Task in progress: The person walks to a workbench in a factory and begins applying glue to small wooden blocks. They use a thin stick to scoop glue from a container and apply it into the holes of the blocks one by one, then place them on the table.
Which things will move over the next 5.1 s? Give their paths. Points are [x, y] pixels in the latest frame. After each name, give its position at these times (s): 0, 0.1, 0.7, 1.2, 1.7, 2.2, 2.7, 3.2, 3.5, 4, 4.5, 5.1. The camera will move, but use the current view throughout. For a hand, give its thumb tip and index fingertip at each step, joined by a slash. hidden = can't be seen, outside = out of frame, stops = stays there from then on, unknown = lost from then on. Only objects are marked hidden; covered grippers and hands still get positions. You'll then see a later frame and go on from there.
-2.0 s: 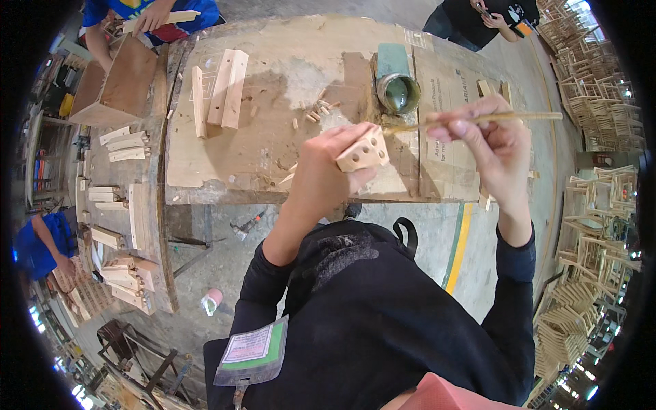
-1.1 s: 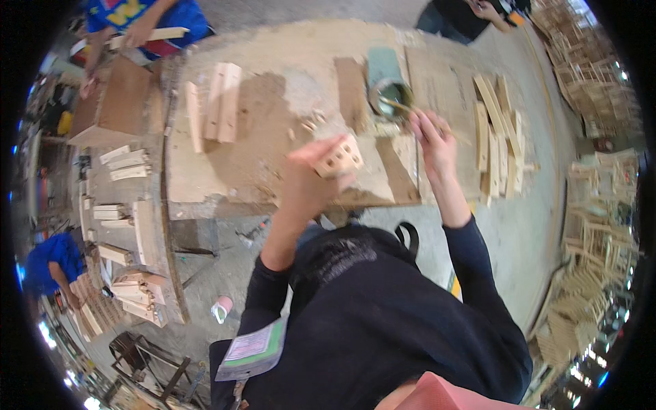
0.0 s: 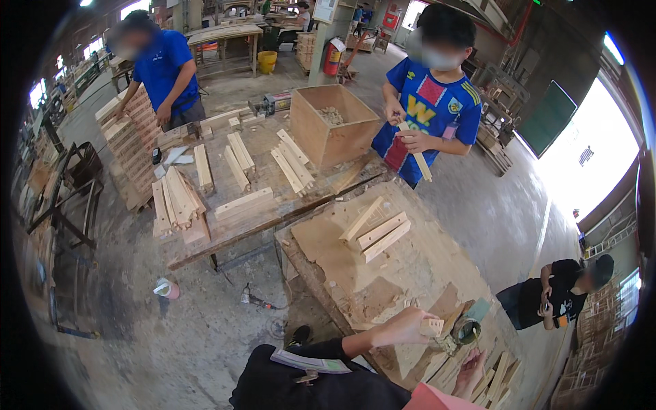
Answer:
thin wooden glue stick: [479, 351] [481, 358] [476, 356] [483, 360] [503, 357] [501, 358] [498, 357] [501, 358] [507, 362] [464, 370] [464, 358] [489, 356]
pair of drilled wooden blocks: [429, 327] [431, 328] [431, 333] [440, 333] [440, 337] [440, 343] [442, 344] [441, 346] [444, 339] [404, 360] [399, 349] [427, 331]
left hand: [425, 340]/[437, 319] [424, 341]/[437, 320] [428, 344]/[439, 325] [435, 347]/[451, 326] [438, 348]/[455, 330] [437, 354]/[456, 337] [440, 356]/[459, 338] [440, 355]/[457, 338] [442, 350]/[456, 334] [411, 319]/[415, 331] [394, 343]/[388, 332] [433, 339]/[440, 322]
right hand: [484, 351]/[479, 349] [484, 353]/[480, 350] [487, 361]/[482, 355] [497, 359]/[493, 355] [502, 353]/[500, 355] [492, 353]/[495, 351] [486, 352]/[491, 349] [490, 353]/[491, 351] [502, 357]/[502, 355] [467, 374]/[462, 361] [468, 352]/[461, 343] [489, 350]/[486, 345]

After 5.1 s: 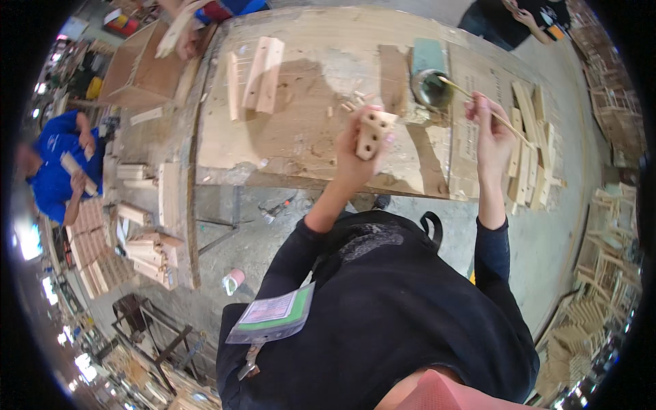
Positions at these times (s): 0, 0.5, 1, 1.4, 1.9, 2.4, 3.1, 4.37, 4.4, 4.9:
thin wooden glue stick: [488, 110] [464, 112] [465, 110] [481, 110] [513, 133] [509, 143] [517, 147] [521, 137] [523, 139] [511, 141]
pair of drilled wooden blocks: [372, 133] [361, 138] [357, 136] [375, 132] [391, 139] [393, 143] [397, 147] [402, 144] stops
left hand: [390, 135]/[376, 112] [380, 139]/[370, 117] [378, 138]/[370, 115] [392, 139]/[388, 115] [404, 143]/[403, 119] [405, 149]/[405, 120] [403, 154]/[406, 123] [408, 152]/[412, 120] [407, 152]/[411, 120] [414, 155]/[417, 120]
right hand: [482, 101]/[474, 96] [452, 107]/[454, 110] [466, 107]/[463, 106] [484, 107]/[476, 105] [494, 130]/[496, 124] [476, 140]/[479, 134] [489, 141]/[493, 135] [501, 131]/[503, 126] [504, 134]/[505, 129] [476, 138]/[480, 135]

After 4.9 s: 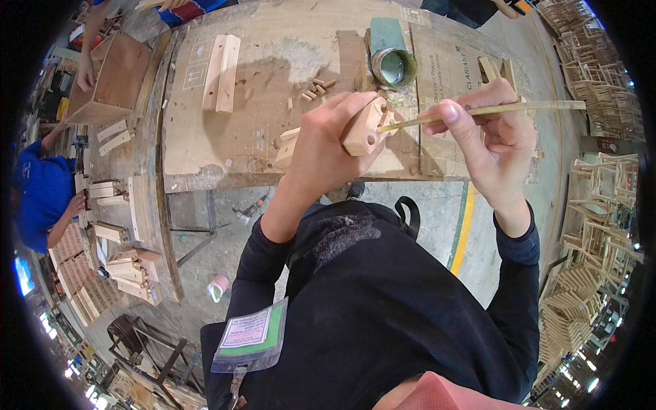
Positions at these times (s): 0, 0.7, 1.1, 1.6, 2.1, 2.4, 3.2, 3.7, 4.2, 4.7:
thin wooden glue stick: [482, 111] [482, 102] [453, 76] [436, 86] [445, 80] [456, 85] [457, 108] [461, 114] [452, 101] [486, 68]
pair of drilled wooden blocks: [365, 127] [363, 121] [349, 117] [337, 120] [345, 119] [349, 120] [350, 127] [349, 126] [345, 123] [322, 105]
left hand: [378, 137]/[377, 100] [375, 130]/[374, 93] [357, 124]/[354, 95] [347, 124]/[340, 100] [355, 127]/[350, 99] [360, 129]/[356, 102] [363, 136]/[362, 105] [361, 134]/[359, 103] [359, 131]/[355, 98] [339, 118]/[331, 83]
right hand: [442, 110]/[446, 107] [452, 103]/[454, 96] [438, 73]/[441, 77] [431, 81]/[429, 82] [450, 76]/[439, 79] [466, 76]/[455, 77] [433, 106]/[432, 106] [435, 111]/[436, 109] [431, 100]/[432, 93] [503, 66]/[491, 56]

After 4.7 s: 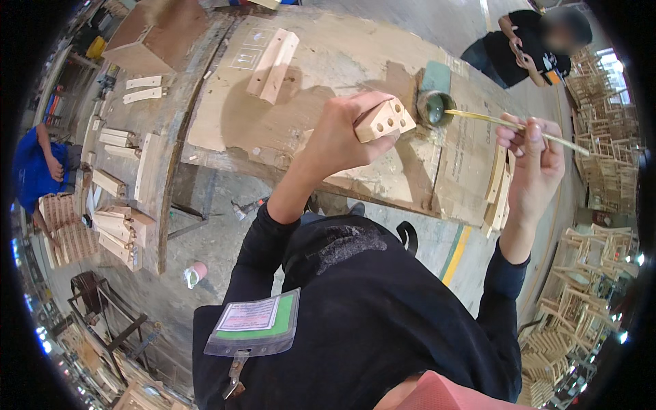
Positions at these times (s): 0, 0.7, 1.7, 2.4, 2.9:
thin wooden glue stick: [520, 127] [519, 128] [497, 138] [523, 197] [511, 196]
pair of drilled wooden blocks: [381, 121] [282, 103] [273, 66] [273, 66] [279, 57]
left hand: [394, 136]/[396, 105] [224, 103]/[235, 91] [291, 108]/[295, 108] [340, 141]/[340, 150] [288, 77]/[261, 63]
right hand: [533, 128]/[525, 118] [525, 132]/[519, 125] [502, 134]/[493, 128] [539, 188]/[531, 174] [522, 190]/[519, 179]

